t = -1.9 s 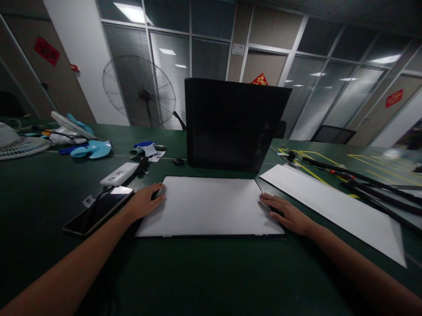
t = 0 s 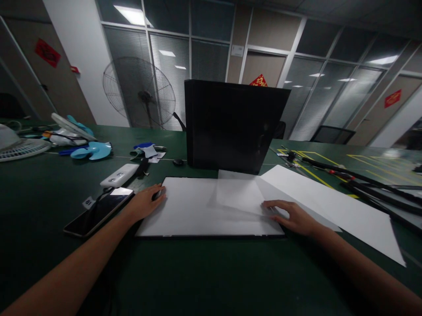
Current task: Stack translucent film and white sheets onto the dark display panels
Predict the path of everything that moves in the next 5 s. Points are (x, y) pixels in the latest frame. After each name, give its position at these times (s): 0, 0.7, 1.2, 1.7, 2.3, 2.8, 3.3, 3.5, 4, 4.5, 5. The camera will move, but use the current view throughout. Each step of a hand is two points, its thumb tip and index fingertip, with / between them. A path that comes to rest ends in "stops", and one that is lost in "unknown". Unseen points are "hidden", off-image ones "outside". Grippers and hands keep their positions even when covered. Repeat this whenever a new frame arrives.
translucent matte film: (267, 199) (261, 197) (233, 201) (227, 204) (224, 202) (213, 206) (211, 206) (210, 207) (210, 199) (211, 203) (211, 203)
right hand: (273, 216)/(264, 206) (292, 199)/(301, 195) (276, 206)/(274, 195) (273, 208)/(269, 196) (272, 211)/(269, 191) (272, 216)/(263, 200) (267, 222)/(257, 204) (266, 224)/(256, 205) (264, 225)/(254, 204) (267, 233)/(254, 210) (269, 234)/(256, 214)

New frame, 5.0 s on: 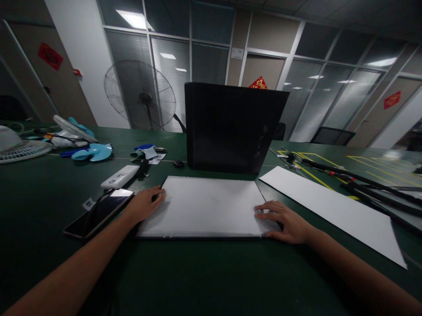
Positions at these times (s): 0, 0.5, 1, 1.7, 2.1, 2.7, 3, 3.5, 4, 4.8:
translucent matte film: (211, 205) (210, 203) (208, 209) (210, 207) (211, 207) (163, 240) stops
opaque white sheet: (321, 205) (321, 205) (321, 205) (321, 205) (321, 205) (321, 204) (326, 206) (314, 214) (272, 210) (258, 208)
right hand: (268, 235)/(255, 216) (269, 225)/(260, 221) (271, 228)/(263, 227) (269, 232)/(262, 228) (271, 227)/(261, 215) (294, 199)/(299, 193) (298, 202)/(301, 203) (288, 218)/(290, 219) (271, 234)/(266, 232) (292, 201)/(294, 203)

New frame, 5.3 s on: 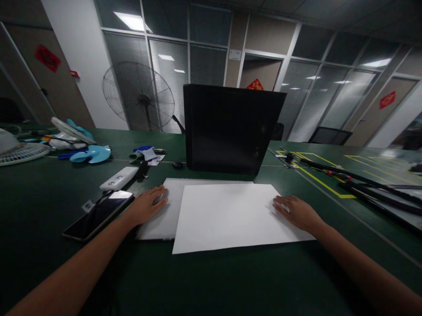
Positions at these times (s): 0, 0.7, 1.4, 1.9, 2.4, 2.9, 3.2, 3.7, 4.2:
translucent matte film: (165, 213) (165, 213) (165, 213) (165, 213) (165, 213) (165, 213) (165, 213) (165, 239) (166, 222)
opaque white sheet: (234, 216) (217, 206) (212, 207) (210, 208) (210, 209) (210, 209) (210, 210) (209, 207) (212, 200)
right hand: (275, 205)/(272, 202) (267, 212)/(262, 199) (266, 216)/(261, 200) (265, 215)/(260, 200) (268, 224)/(258, 203) (268, 243)/(252, 215) (270, 241)/(256, 225) (274, 242)/(262, 241) (289, 226)/(278, 221)

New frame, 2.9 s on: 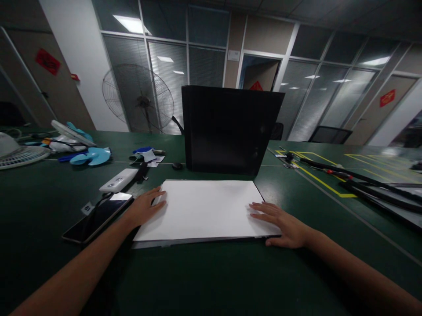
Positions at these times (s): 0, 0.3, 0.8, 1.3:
translucent matte film: (162, 244) (162, 244) (161, 242) (162, 225)
opaque white sheet: (208, 210) (209, 211) (208, 209) (210, 201)
right hand: (268, 244)/(251, 215) (270, 242)/(255, 225) (274, 242)/(262, 242) (289, 226)/(277, 221)

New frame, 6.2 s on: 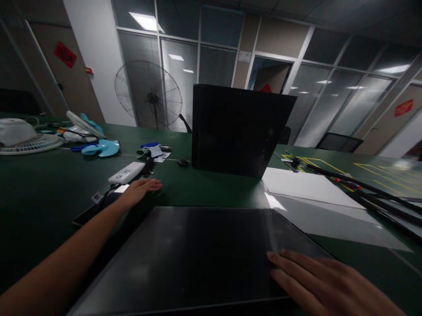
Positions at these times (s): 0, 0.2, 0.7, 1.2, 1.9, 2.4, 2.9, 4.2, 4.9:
dark display panel: (211, 259) (199, 240) (209, 221) (216, 216) stops
opaque white sheet: (307, 186) (307, 186) (307, 186) (307, 186) (307, 186) (307, 186) (307, 186) (244, 205) (208, 210)
glossy grayish film: (333, 221) (333, 221) (328, 218) (303, 218) (258, 217) (217, 214) (243, 239) stops
left hand: (160, 178)/(162, 184) (162, 184)/(159, 191) (175, 202)/(172, 189) (177, 195)/(171, 189) (172, 192)/(172, 189) (171, 201)/(173, 187) (169, 199)/(173, 190) (169, 197)/(172, 189) (173, 198)/(170, 188)
right hand: (291, 283)/(265, 271) (255, 266)/(240, 247) (270, 213)/(272, 196) unknown

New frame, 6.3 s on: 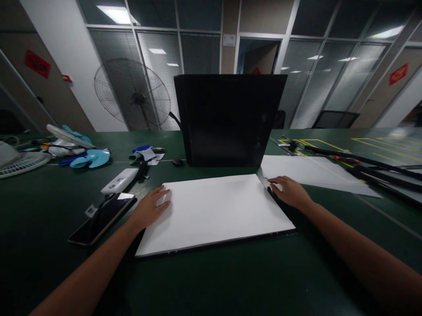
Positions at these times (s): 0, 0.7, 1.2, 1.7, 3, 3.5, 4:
translucent matte film: (313, 175) (317, 179) (324, 195) (262, 185) (221, 197) (212, 199) (210, 195)
left hand: (169, 201)/(169, 191) (168, 201)/(167, 190) (168, 201)/(167, 190) (168, 201)/(167, 190) (170, 200)/(167, 190) (162, 200)/(160, 185) (162, 198)/(161, 184)
right hand: (272, 185)/(269, 182) (278, 186)/(283, 189) (270, 190)/(275, 193) (240, 226)/(230, 215) (257, 195)/(255, 196) (249, 205)/(244, 201) (247, 211)/(240, 202)

